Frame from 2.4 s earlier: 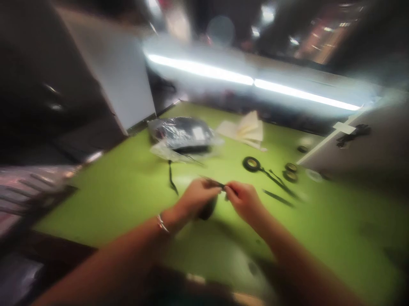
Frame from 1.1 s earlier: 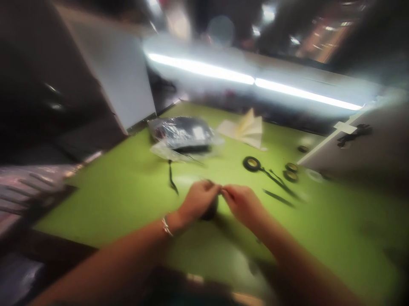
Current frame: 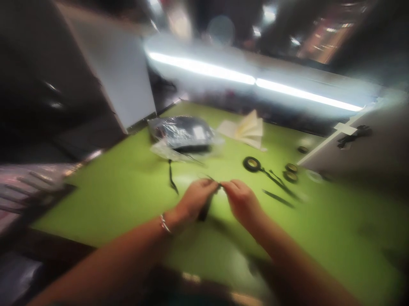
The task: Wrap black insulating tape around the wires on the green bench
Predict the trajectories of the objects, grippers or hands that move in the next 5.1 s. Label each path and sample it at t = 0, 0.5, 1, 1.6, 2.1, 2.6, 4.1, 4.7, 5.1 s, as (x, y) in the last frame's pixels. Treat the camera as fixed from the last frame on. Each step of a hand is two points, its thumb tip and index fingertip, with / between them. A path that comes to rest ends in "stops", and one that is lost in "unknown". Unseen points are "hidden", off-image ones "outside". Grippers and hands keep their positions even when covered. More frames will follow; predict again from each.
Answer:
left hand: (220, 182)/(220, 191) (216, 180)/(218, 191) (223, 183)/(222, 192) (223, 188)/(222, 192) (221, 188)/(220, 191) (221, 184)/(218, 191) (219, 183)/(218, 189) (221, 193)/(223, 192) (225, 190)/(225, 189)

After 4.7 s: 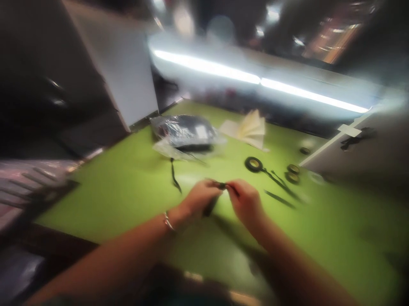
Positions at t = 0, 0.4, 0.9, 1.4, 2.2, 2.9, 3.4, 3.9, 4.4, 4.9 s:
left hand: (223, 192)/(225, 191) (227, 190)/(227, 188) (223, 182)/(222, 191) (223, 182)/(220, 188) (222, 192)/(224, 193) (220, 177)/(221, 194) (222, 181)/(222, 193) (227, 186)/(227, 189) (221, 179)/(222, 191) (218, 180)/(220, 190)

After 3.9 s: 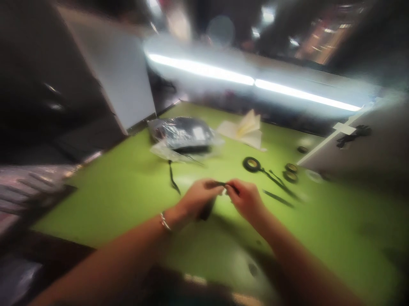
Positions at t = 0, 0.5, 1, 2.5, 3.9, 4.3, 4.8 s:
large black tape roll: (206, 209) (207, 210) (206, 208) (203, 211) (213, 220) (211, 217) (207, 214)
thin black wire with connector: (225, 184) (222, 185) (223, 186) (224, 188) (227, 194) (227, 189) (224, 188)
left hand: (225, 187)/(225, 190) (218, 180)/(220, 192) (216, 181)/(218, 191) (218, 179)/(219, 193) (228, 191)/(225, 203) (229, 196)/(231, 194) (225, 188)/(224, 199)
right hand: (226, 188)/(224, 192) (229, 187)/(223, 191) (223, 188)/(222, 186) (224, 190)/(220, 190) (228, 196)/(226, 197) (228, 189)/(228, 192) (226, 190)/(225, 193)

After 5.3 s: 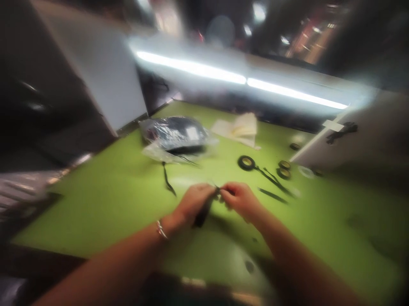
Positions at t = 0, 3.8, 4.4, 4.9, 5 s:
large black tape roll: (202, 215) (208, 233) (219, 224) stops
thin black wire with connector: (219, 190) (266, 190) (238, 189) (231, 196) (232, 193)
left hand: (216, 188)/(218, 195) (225, 214)/(229, 217) (235, 189)/(236, 193) (232, 192)/(231, 197) (232, 190)/(232, 194)
right hand: (223, 193)/(219, 198) (264, 194)/(250, 194) (243, 188)/(234, 180) (233, 198)/(230, 183) (232, 196)/(227, 189)

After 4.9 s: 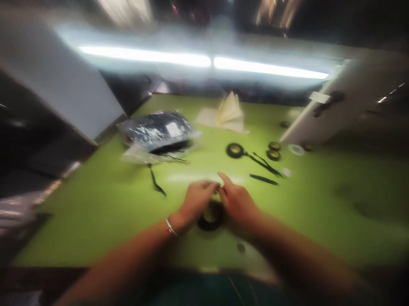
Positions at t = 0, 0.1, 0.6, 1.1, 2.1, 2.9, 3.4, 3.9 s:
thin black wire with connector: (219, 188) (219, 185) (226, 183) (219, 191) (236, 174) (226, 179) (233, 172) (225, 173)
left hand: (219, 183)/(220, 188) (218, 182)/(220, 186) (204, 173)/(204, 160) (214, 190)/(214, 195) (218, 185)/(219, 193) (219, 189)/(218, 193) (184, 173)/(173, 180) unknown
right hand: (221, 189)/(218, 175) (220, 187)/(214, 182) (225, 184)/(221, 187) (223, 192)/(226, 200) (221, 178)/(219, 179) (235, 170)/(232, 171) (229, 175)/(227, 182) (223, 182)/(223, 184)

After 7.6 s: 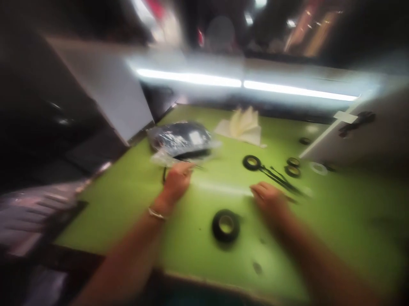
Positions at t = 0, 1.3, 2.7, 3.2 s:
large black tape roll: (226, 226) (226, 226) (220, 217) (222, 202)
thin black wire with connector: (194, 167) (209, 172) (219, 184) (224, 188)
left hand: (189, 169)/(195, 165) (203, 178)/(204, 182) (221, 191)/(222, 186) (223, 191)/(223, 192)
right hand: (255, 190)/(252, 190) (249, 197)/(246, 201) (227, 208)/(231, 211) (227, 195)/(225, 192)

